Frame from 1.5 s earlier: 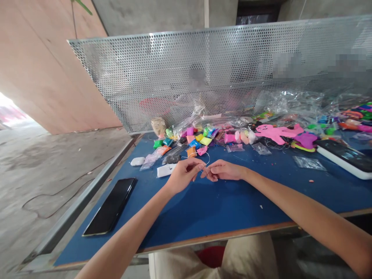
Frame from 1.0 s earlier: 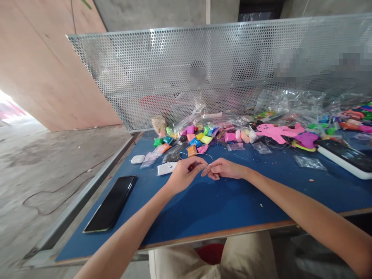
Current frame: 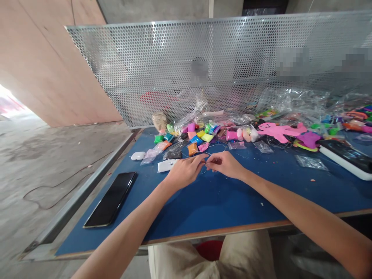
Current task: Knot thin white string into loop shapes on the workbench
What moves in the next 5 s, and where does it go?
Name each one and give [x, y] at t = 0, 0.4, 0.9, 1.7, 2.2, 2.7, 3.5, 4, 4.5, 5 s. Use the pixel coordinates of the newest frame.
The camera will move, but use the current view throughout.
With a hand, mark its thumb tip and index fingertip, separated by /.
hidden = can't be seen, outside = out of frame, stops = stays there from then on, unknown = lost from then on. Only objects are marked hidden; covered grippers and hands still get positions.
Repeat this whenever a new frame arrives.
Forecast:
left hand: [203, 166]/[208, 158] [204, 161]/[205, 158] [204, 164]/[206, 164] [203, 163]/[205, 163] [203, 164]/[207, 162] [204, 164]/[207, 163] [203, 164]/[205, 163] [204, 164]/[204, 164] [209, 166]/[208, 169] [205, 163]/[207, 162]
right hand: [207, 166]/[207, 168] [212, 155]/[211, 157] [211, 157]/[209, 156] [212, 158]/[207, 157] [211, 161]/[209, 163] [211, 160]/[211, 163] [211, 159]/[207, 161] [210, 160]/[208, 164] [211, 158]/[210, 165] [213, 156]/[212, 162]

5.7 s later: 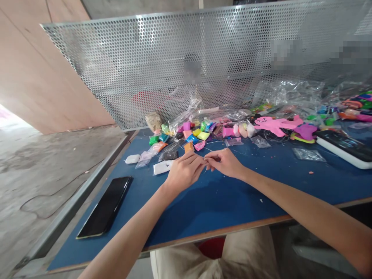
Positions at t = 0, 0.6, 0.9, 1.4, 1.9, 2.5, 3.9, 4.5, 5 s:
left hand: [204, 165]/[205, 166] [202, 161]/[203, 152] [203, 164]/[203, 158] [200, 161]/[202, 158] [203, 159]/[201, 159] [201, 158]/[202, 160] [201, 161]/[202, 156] [198, 158]/[198, 163] [197, 156]/[198, 159]

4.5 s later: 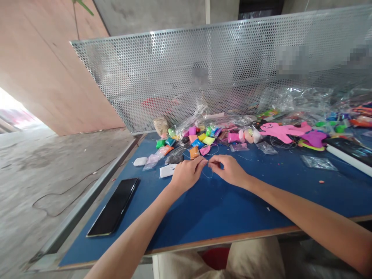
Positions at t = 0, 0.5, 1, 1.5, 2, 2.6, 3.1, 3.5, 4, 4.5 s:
thin white string: [209, 163] [209, 163] [213, 166] [210, 167] [208, 165] [208, 162] [207, 164] [207, 163] [200, 169] [200, 172]
left hand: [205, 162]/[204, 167] [204, 160]/[204, 163] [206, 162]/[202, 156] [205, 160]/[205, 166] [203, 159]/[202, 165] [206, 163]/[205, 167] [206, 163]/[204, 166] [207, 164]/[204, 169] [192, 160]/[204, 164] [204, 168]/[204, 171]
right hand: [211, 165]/[211, 169] [212, 164]/[212, 170] [218, 165]/[222, 173] [213, 165]/[211, 170] [211, 167]/[208, 168] [210, 166]/[208, 170] [210, 164]/[209, 168] [209, 165]/[208, 168] [211, 169]/[209, 172] [209, 173]/[209, 176]

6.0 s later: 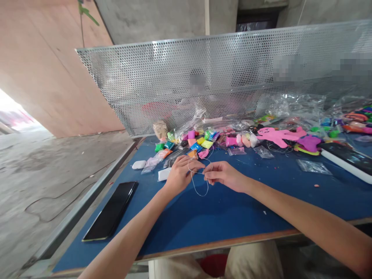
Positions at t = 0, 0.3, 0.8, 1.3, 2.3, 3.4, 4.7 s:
thin white string: [201, 174] [202, 174] [203, 173] [206, 170] [206, 164] [205, 167] [202, 173]
left hand: [199, 169]/[205, 168] [202, 172]/[207, 171] [199, 170]/[205, 169] [197, 167]/[204, 164] [179, 154]/[188, 153] [203, 167]/[203, 168] [205, 174]/[209, 168]
right hand: [207, 176]/[204, 176] [206, 180]/[207, 181] [207, 179]/[209, 180] [210, 167]/[212, 169] [211, 163]/[208, 166] [208, 170]/[206, 170] [206, 177]/[208, 177]

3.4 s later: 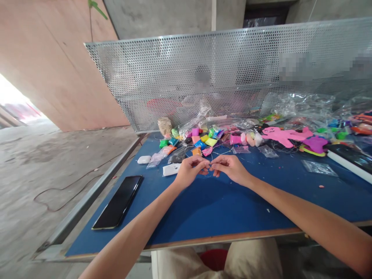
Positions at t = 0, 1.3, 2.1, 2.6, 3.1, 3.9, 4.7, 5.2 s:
left hand: [208, 163]/[207, 165] [211, 170]/[214, 164] [210, 166]/[211, 167] [211, 166]/[212, 169] [206, 158]/[209, 154] [209, 171]/[210, 160] [211, 170]/[206, 159] [208, 167]/[214, 163]
right hand: [213, 166]/[211, 166] [211, 173]/[213, 173] [213, 167]/[213, 170] [215, 170]/[217, 171] [218, 159]/[220, 163] [215, 163]/[213, 167] [215, 162]/[214, 168] [215, 166]/[214, 169]

